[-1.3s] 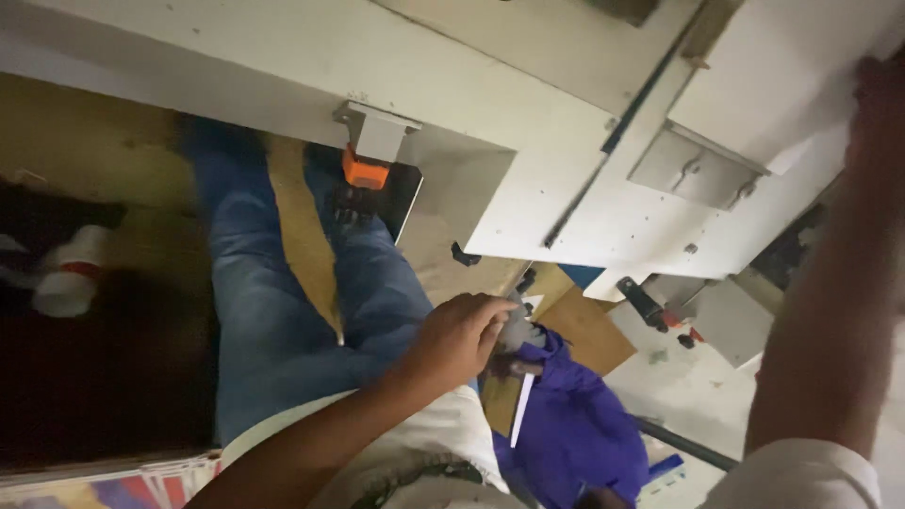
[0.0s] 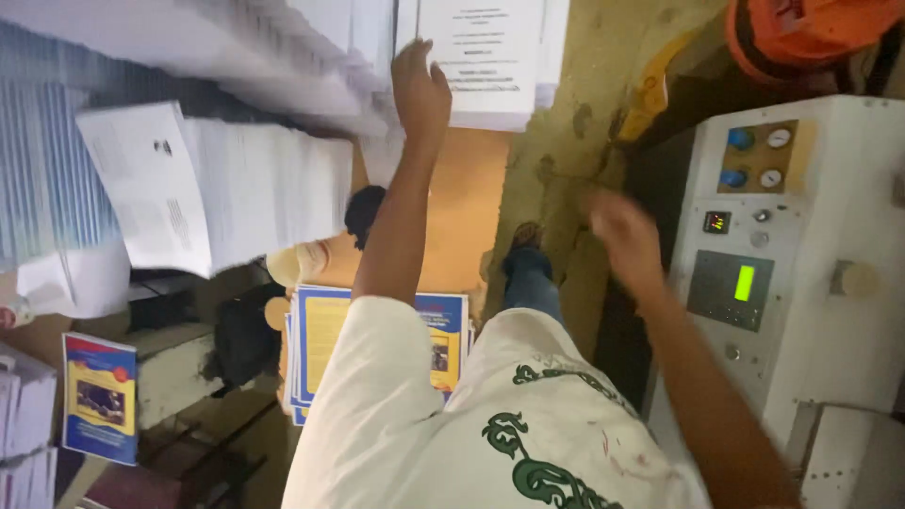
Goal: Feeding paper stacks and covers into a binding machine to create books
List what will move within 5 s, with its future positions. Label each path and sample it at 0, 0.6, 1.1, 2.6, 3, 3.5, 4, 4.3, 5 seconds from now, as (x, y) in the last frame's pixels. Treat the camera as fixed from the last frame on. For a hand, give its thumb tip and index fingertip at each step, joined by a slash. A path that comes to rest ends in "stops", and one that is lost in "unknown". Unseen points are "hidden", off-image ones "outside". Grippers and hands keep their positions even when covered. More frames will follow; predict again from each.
stack of printed white pages: (481, 45) (482, 18) (760, 111) (836, 436) (846, 436) (841, 442) (843, 448) (837, 442) outside
left hand: (435, 76)/(434, 55) (437, 71)/(433, 46) (613, 164)/(606, 149) (839, 364)/(837, 360) (826, 358)/(886, 368) (833, 367)/(883, 375) (837, 368)/(871, 372) (828, 364)/(859, 367) outside
right hand: (596, 219)/(590, 201) (525, 13)/(525, 9) (746, 190)/(756, 186) (803, 481)/(787, 494) (804, 478)/(835, 497) (802, 473)/(825, 501) (811, 474)/(824, 502) (808, 469)/(825, 498) outside

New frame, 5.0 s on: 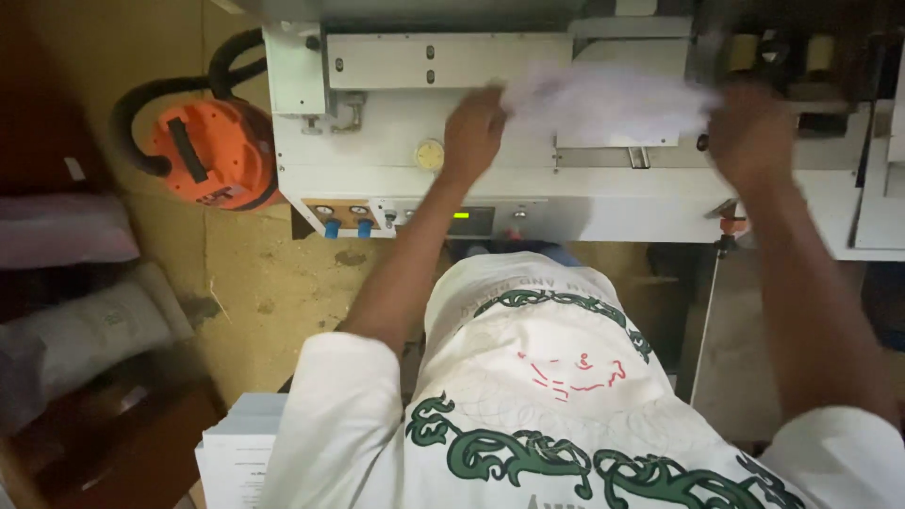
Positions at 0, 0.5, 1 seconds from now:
stack of printed white pages: (605, 102) (531, 12) (488, 13)
left hand: (504, 109)/(506, 91) (432, 24)/(432, 18) (393, 246)/(392, 240)
right hand: (722, 112)/(711, 116) (647, 31)/(641, 18) (555, 26)/(553, 26)

